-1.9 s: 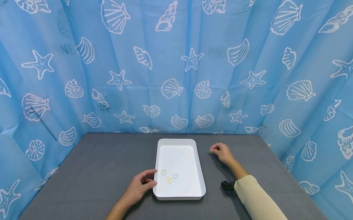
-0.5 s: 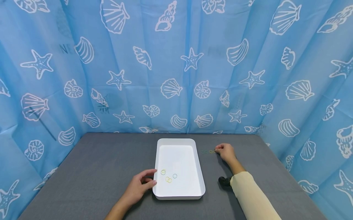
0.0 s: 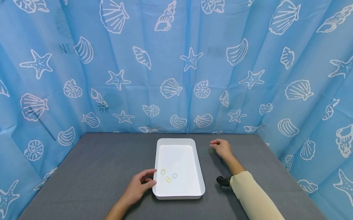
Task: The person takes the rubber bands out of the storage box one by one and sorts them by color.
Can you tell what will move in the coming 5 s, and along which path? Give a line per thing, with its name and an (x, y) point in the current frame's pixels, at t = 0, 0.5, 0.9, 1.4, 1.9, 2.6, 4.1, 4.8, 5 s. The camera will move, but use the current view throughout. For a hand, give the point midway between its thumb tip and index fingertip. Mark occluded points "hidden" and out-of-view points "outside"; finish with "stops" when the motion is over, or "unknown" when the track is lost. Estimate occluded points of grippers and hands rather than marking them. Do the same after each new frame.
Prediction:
right hand: (214, 145) (201, 142) (190, 145) (182, 153) (176, 163) (176, 174) (177, 173) stops

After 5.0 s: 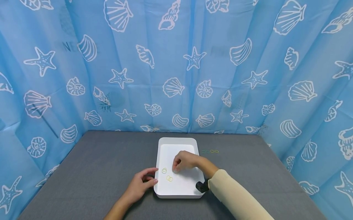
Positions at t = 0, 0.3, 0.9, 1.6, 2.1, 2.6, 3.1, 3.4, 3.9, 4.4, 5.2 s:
green rubber band: (174, 171) (176, 166) (189, 153) (204, 153) stops
right hand: (179, 170) (181, 165) (192, 152) (208, 151) (210, 155) (209, 155) (209, 154) (208, 150) (200, 145) (186, 149) (169, 163)

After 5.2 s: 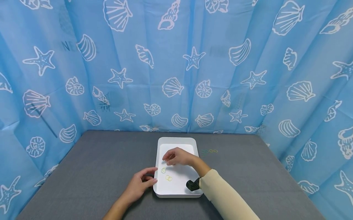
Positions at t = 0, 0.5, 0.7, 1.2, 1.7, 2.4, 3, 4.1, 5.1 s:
green rubber band: (163, 170) (163, 170) (163, 170) (163, 171) (163, 172) (164, 169) (167, 163) (194, 149) (208, 154)
right hand: (169, 163) (167, 167) (167, 169) (167, 170) (167, 171) (168, 168) (172, 161) (198, 148) (211, 153)

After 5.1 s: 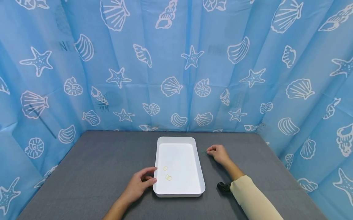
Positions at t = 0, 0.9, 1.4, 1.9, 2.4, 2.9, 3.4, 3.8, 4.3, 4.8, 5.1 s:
right hand: (211, 152) (211, 152) (211, 152) (211, 149) (202, 143) (188, 143) (175, 152) (168, 161) (169, 168) stops

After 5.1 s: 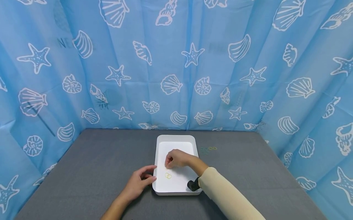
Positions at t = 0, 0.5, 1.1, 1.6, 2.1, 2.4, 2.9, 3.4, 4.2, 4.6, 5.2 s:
yellow rubber band: (166, 167) (171, 160) (186, 146) (197, 144) (203, 146) (207, 148) (211, 152) (211, 152) hidden hidden (211, 152)
right hand: (171, 167) (175, 159) (189, 144) (200, 142) (207, 144) (211, 146) (215, 151) (215, 151) (210, 145) (202, 142) (186, 149)

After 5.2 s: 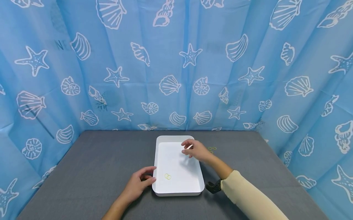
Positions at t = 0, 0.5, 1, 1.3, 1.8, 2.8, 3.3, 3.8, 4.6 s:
yellow rubber band: (167, 175) (167, 175) (167, 175) (167, 175) (167, 176) (167, 176) (168, 175) (173, 164) (191, 148)
right hand: (185, 149) (175, 159) (170, 169) (169, 175) (171, 176) (171, 175) (173, 173) (176, 163) (194, 147)

